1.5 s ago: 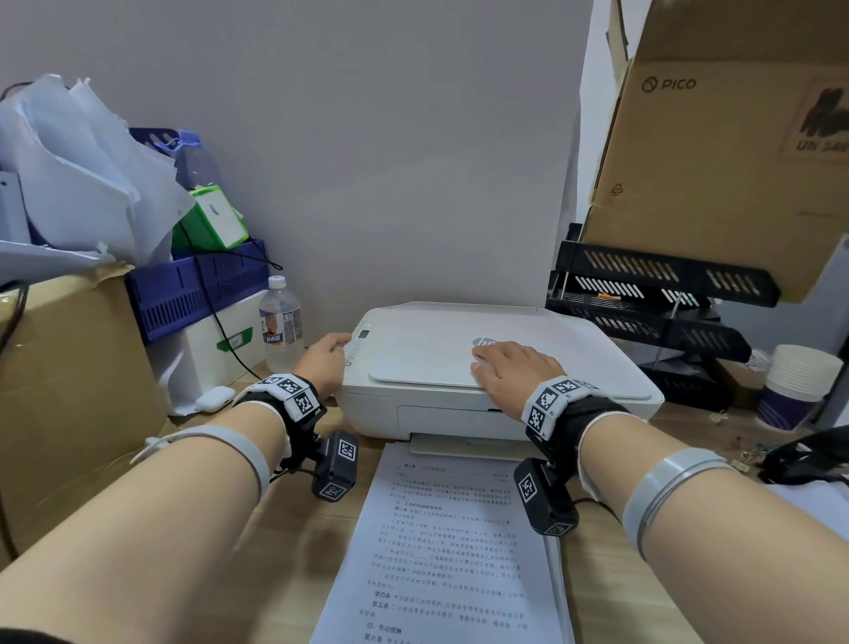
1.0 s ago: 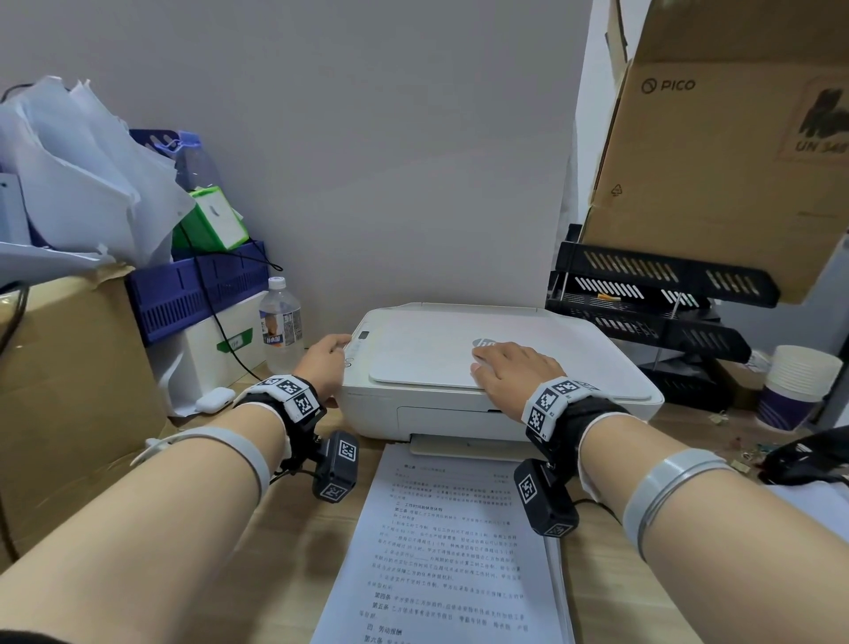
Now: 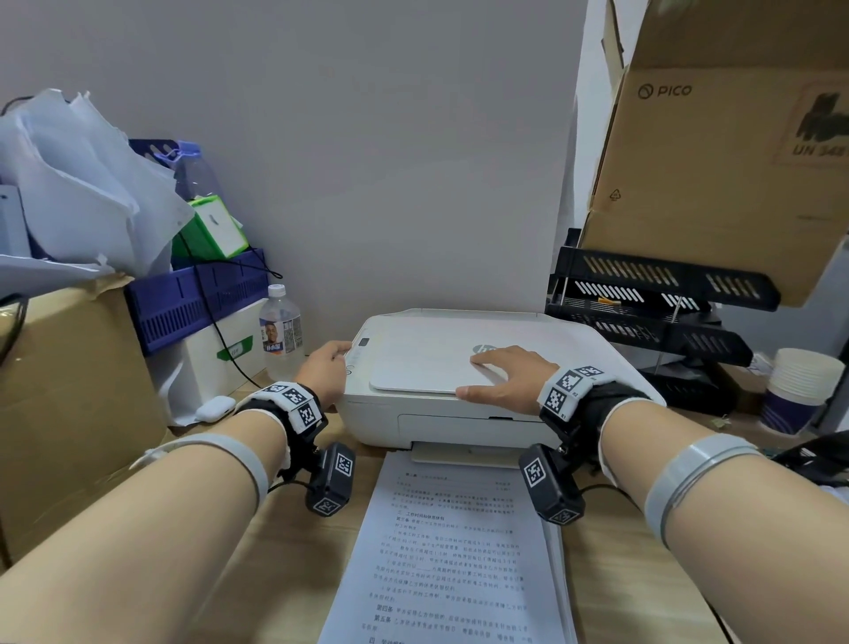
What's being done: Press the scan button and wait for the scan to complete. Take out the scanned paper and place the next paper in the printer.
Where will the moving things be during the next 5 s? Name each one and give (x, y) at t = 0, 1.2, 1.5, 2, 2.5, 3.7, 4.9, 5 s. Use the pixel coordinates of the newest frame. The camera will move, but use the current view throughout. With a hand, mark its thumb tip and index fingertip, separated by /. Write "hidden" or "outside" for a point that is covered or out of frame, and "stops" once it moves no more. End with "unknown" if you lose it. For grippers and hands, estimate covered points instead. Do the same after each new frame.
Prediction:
white printer scanner lid: (504, 356) (495, 245) (489, 241) (502, 246) stops
printed paper sheet: hidden (469, 356) (473, 355) (474, 364) (569, 298) outside (775, 588) (775, 588)
printed paper sheet: (450, 559) (450, 559) (450, 559) (450, 559) (450, 559) (450, 559) (431, 603) (429, 604)
left hand: (336, 356)/(353, 347) (406, 247)/(410, 232) (409, 237)/(415, 231) (421, 283)/(432, 282) (477, 229)/(496, 282) (749, 505)/(757, 460) (473, 506)/(494, 471) (478, 510)/(496, 475)
right hand: (457, 388)/(472, 356) (490, 348)/(499, 342) (490, 366)/(499, 350) (513, 422)/(507, 362) (695, 315)/(695, 335) outside (523, 554)/(543, 562) (530, 554)/(545, 563)

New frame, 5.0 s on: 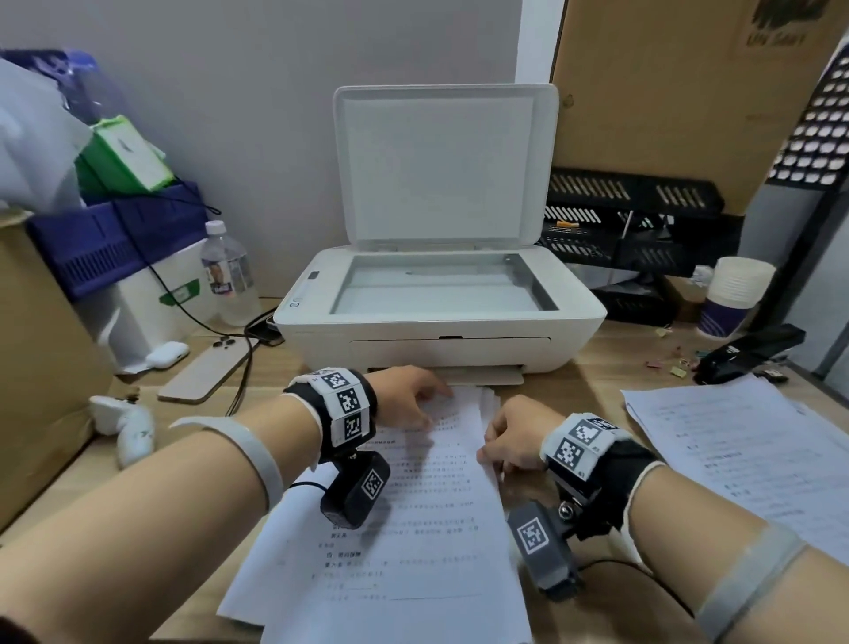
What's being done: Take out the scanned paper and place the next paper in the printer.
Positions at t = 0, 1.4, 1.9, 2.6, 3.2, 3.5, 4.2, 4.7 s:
white printer scanner lid: (444, 166) (444, 166) (444, 166) (444, 166) (444, 166) (437, 156) (421, 233) (454, 277)
printed paper sheet: (398, 511) (445, 180) (436, 280) (437, 280) (430, 277) (430, 277) (430, 277) hidden
left hand: (432, 424)/(450, 392) (338, 122)/(355, 121) (379, 308)/(382, 306) (374, 302)/(385, 304) (353, 206)/(348, 192) (360, 182)/(326, 155) (330, 251)/(331, 238) (294, 283)/(305, 284)
right hand: (480, 456)/(493, 463) (564, 137)/(533, 132) (521, 300)/(525, 309) (520, 298)/(530, 320) (485, 233)/(488, 227) (460, 205)/(464, 183) (422, 241)/(420, 235) (426, 297)/(431, 291)

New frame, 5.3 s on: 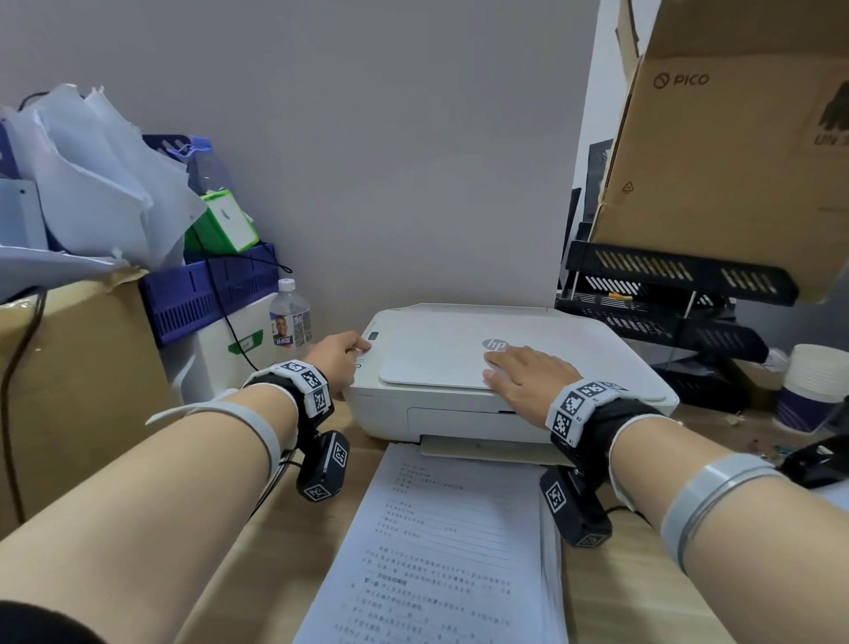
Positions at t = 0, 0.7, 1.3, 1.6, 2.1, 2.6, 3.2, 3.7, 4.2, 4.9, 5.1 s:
white printer scanner lid: (515, 349) (515, 349) (515, 349) (515, 349) (515, 349) (515, 349) (515, 349) (515, 349) (514, 347) (508, 275) (511, 249)
left hand: (346, 350)/(369, 348) (347, 348)/(369, 349) (350, 347)/(363, 342) (351, 346)/(365, 342) (350, 347)/(369, 346) (350, 346)/(366, 345) (349, 346)/(363, 343) (351, 346)/(364, 342) (356, 347)/(379, 348) (414, 276)/(412, 278) (412, 245)/(407, 248)
right hand: (489, 370)/(487, 355) (489, 370)/(488, 354) (489, 370)/(487, 354) (491, 370)/(489, 354) (490, 371)/(488, 355) (490, 371)/(488, 354) (490, 371)/(488, 355) (481, 376)/(488, 355) (481, 383)/(487, 358) (499, 240)/(517, 231) (519, 251)/(526, 239)

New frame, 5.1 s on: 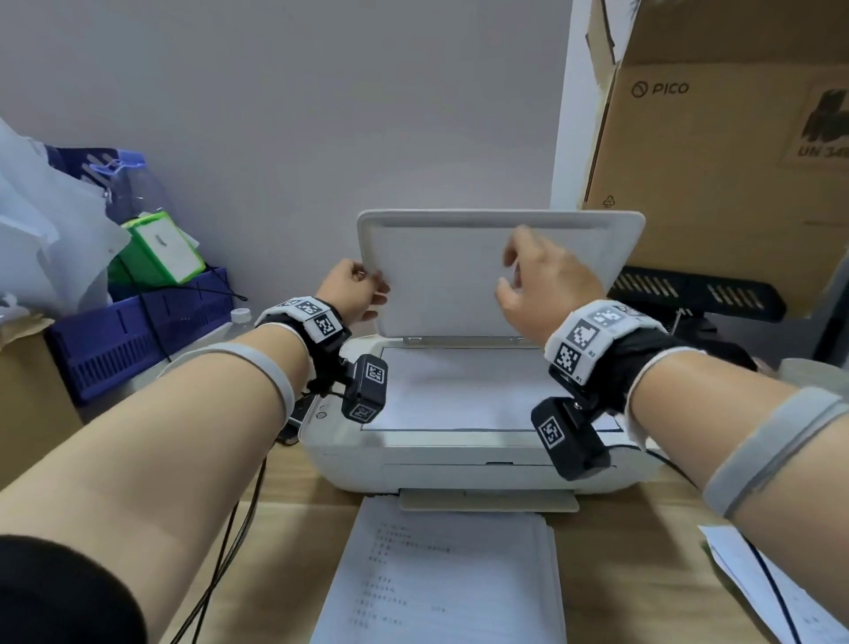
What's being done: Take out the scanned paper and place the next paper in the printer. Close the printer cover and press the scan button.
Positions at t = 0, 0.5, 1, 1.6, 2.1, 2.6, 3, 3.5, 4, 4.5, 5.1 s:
white printer scanner lid: (491, 274) (479, 259) (489, 267) stops
printed paper sheet: (478, 389) (469, 384) (469, 400) (693, 366) outside outside outside stops
printed paper sheet: (442, 580) (442, 580) (442, 580) (442, 580) (442, 580) (442, 580) (442, 580) (442, 580) outside outside outside
left hand: (380, 271)/(375, 274) (391, 274)/(394, 263) (387, 302)/(405, 287) (541, 280)/(541, 310) (789, 488)/(808, 479) (762, 534)/(779, 485) (672, 543)/(686, 540) (450, 579)/(475, 531) (446, 629)/(459, 536) (497, 592)/(531, 513) (525, 520)/(529, 518)
right hand: (502, 280)/(509, 266) (484, 389)/(490, 375) (511, 471)/(496, 399) (804, 355)/(794, 372) outside outside (642, 629)/outside (499, 619)/(545, 629) (505, 623)/(557, 622) (535, 607)/(565, 607) (530, 599)/(561, 627)

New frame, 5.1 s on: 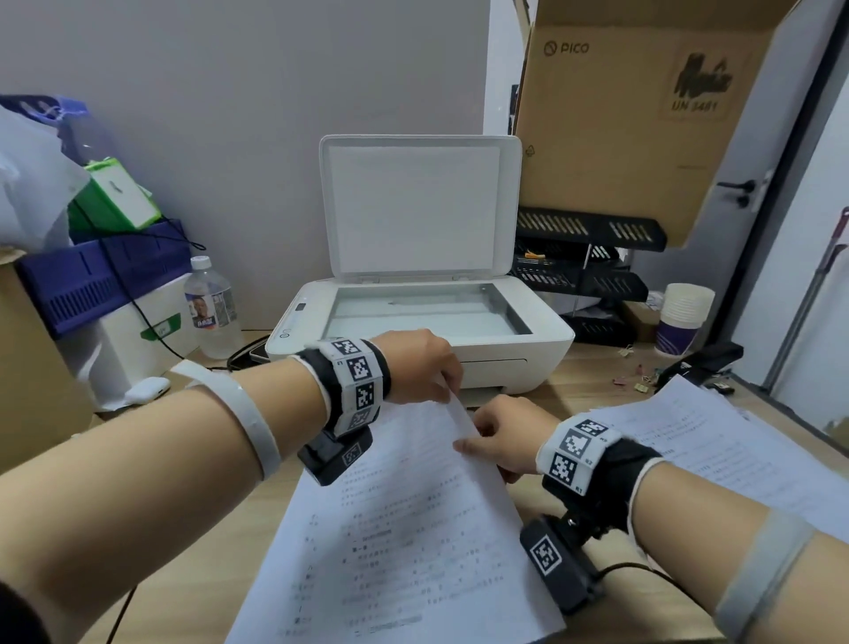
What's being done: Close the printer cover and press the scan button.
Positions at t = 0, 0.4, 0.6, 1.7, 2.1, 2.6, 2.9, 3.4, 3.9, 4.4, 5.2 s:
white printer scanner lid: (419, 206) (419, 206) (419, 206) (419, 206) (419, 206) (419, 206) (416, 195) (424, 223) (429, 301) (437, 306) (437, 306)
printed paper sheet: (398, 524) (433, 331) (432, 241) (422, 309) (423, 308) (412, 308) stops
left hand: (451, 394)/(455, 393) (389, 245)/(389, 243) (360, 182)/(358, 184) (361, 326)/(370, 333) (361, 328)/(371, 331) (338, 233)/(328, 218) (349, 210)/(313, 185) (330, 244)/(331, 235) (275, 329)/(296, 318) (281, 349)/(299, 319) (278, 355)/(297, 321)
right hand: (454, 444)/(475, 459) (523, 287)/(518, 301) (525, 187)/(506, 199) (499, 326)/(501, 335) (498, 325)/(499, 332) (443, 258)/(444, 248) (422, 228)/(421, 204) (406, 214)/(400, 179) (400, 322)/(402, 314) (408, 327)/(405, 315) (409, 329)/(407, 315)

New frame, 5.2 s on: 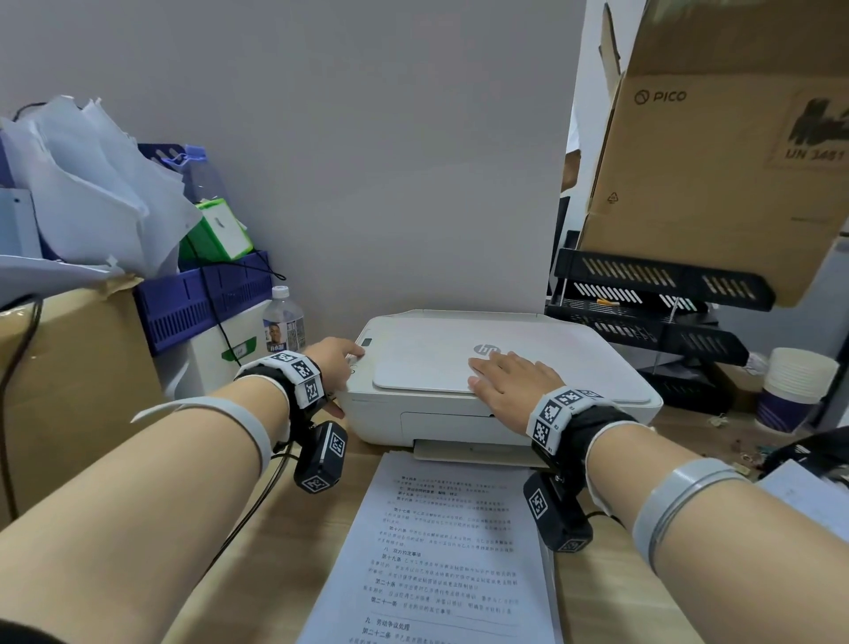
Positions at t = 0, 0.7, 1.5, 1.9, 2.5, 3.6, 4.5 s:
white printer scanner lid: (505, 355) (505, 355) (505, 355) (505, 355) (505, 355) (501, 319) (490, 248)
left hand: (342, 390)/(363, 357) (345, 382)/(364, 353) (345, 382)/(363, 354) (345, 384)/(363, 354) (345, 386)/(364, 354) (382, 344)/(398, 321) (413, 258)/(411, 234)
right hand: (475, 377)/(473, 360) (475, 377)/(472, 361) (475, 377)/(473, 359) (475, 377)/(473, 359) (471, 381)/(473, 360) (476, 317)/(500, 323) (507, 373)/(519, 357)

